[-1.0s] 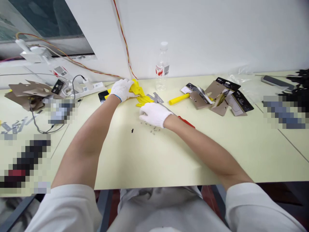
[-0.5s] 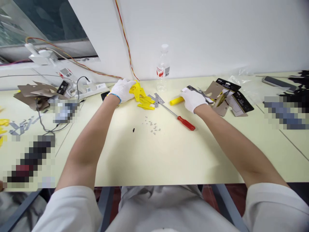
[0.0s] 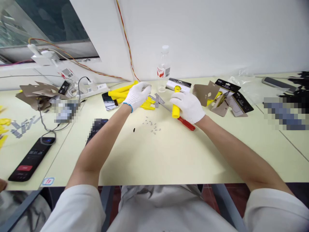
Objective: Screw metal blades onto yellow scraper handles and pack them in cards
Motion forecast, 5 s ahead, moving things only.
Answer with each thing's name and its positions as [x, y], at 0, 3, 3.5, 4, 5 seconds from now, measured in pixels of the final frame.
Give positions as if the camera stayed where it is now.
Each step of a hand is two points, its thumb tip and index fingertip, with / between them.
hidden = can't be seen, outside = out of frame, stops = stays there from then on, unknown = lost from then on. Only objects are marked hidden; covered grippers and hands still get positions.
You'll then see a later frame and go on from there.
yellow scraper with metal blade: hidden [124, 113] [128, 113] [132, 113] [133, 112]
red-handled screwdriver: [180, 119] [178, 117] [184, 108] [168, 123] [168, 124]
left hand: [149, 88]/[151, 89] [121, 91]/[119, 98] unknown

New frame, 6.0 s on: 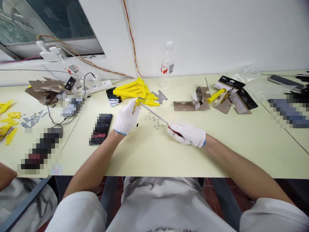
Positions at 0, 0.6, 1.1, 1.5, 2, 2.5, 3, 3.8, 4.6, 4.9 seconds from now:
left hand: [137, 107]/[138, 101] [137, 108]/[138, 106] [137, 108]/[137, 108] [137, 108]/[137, 108] [136, 107]/[137, 105] [137, 108]/[137, 106] [136, 107]/[137, 103] [136, 107]/[136, 104] [136, 108]/[136, 108] [136, 107]/[135, 109]

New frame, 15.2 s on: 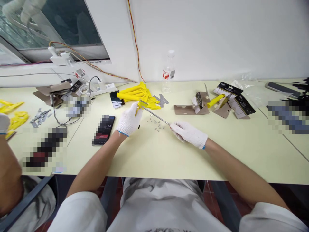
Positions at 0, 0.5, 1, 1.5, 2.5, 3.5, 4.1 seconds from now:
yellow scraper with metal blade: [139, 109] [140, 109] [140, 110] [140, 109] [139, 109] [144, 120] [145, 115]
red-handled screwdriver: [170, 125] [170, 126] [172, 127] [170, 126] [173, 125] [182, 115] [182, 114]
left hand: [139, 110]/[138, 110] [140, 110]/[139, 110] [140, 111]/[140, 109] [139, 111]/[139, 109] [139, 111]/[138, 112] [150, 116]/[150, 116] [149, 118]/[146, 120]
right hand: [167, 126]/[174, 133] [166, 129]/[175, 134] [168, 126]/[174, 135] [168, 126]/[175, 132] [170, 128]/[178, 129] [179, 116]/[182, 116] [152, 112]/[151, 116]

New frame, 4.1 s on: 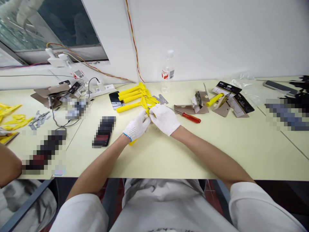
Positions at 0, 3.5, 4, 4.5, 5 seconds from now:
yellow scraper with metal blade: [145, 116] [132, 113] [132, 113] hidden hidden
red-handled screwdriver: [182, 114] [182, 115] [172, 119] [170, 121] [170, 122]
left hand: [150, 119]/[146, 121] [139, 106]/[138, 108] [137, 107]/[135, 111] unknown
right hand: [152, 113]/[151, 116] [185, 118]/[188, 118] [172, 118]/[175, 126] [170, 120]/[173, 128] [170, 120]/[172, 130]

